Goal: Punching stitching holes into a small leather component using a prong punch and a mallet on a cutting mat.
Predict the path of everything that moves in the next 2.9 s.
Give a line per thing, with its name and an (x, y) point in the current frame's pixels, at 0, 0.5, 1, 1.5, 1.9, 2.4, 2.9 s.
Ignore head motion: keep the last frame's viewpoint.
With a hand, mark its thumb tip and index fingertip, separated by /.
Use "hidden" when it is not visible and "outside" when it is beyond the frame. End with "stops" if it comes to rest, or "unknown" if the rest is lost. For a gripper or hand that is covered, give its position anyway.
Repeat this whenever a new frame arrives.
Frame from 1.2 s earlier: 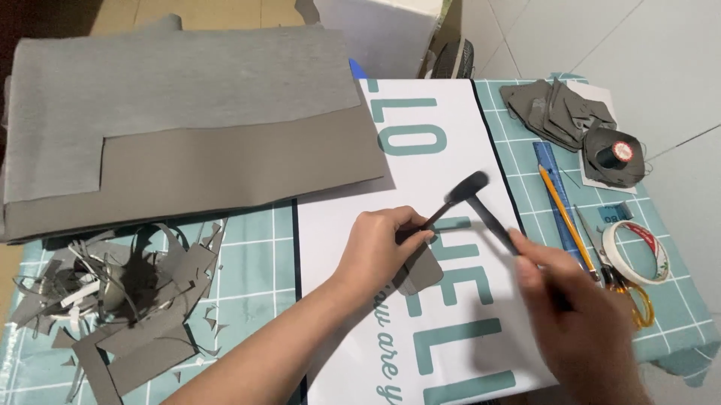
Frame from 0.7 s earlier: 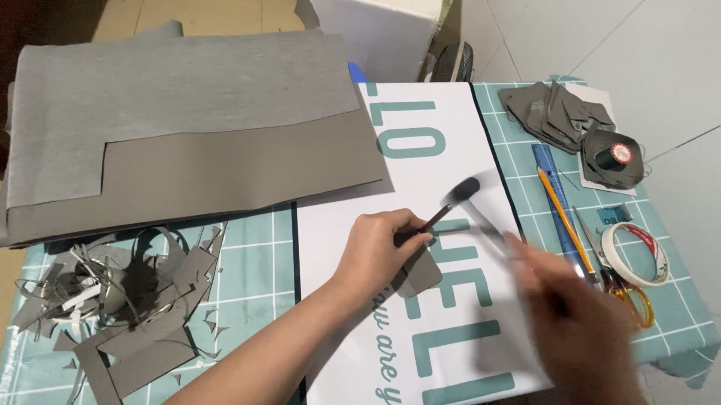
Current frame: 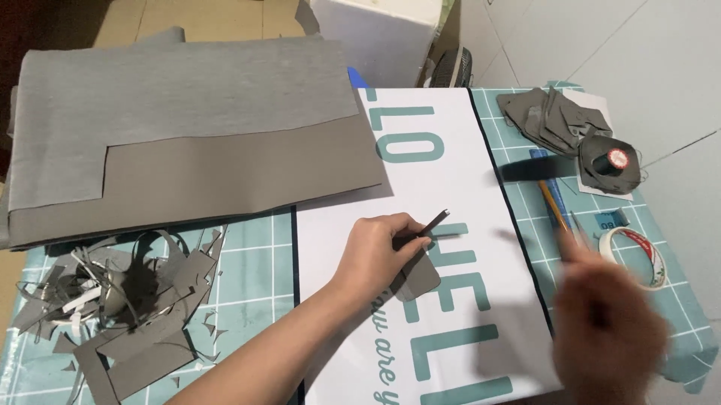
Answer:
small black mallet: (560, 214) (503, 222) (486, 228) (487, 234) (576, 238) (535, 217) (507, 228)
right hand: (557, 270)/(562, 241) (567, 274)/(566, 255) (551, 271)/(543, 255) (546, 282)/(544, 273) (560, 285)/(559, 255) (555, 255)/(551, 232) (489, 252)/(505, 226)

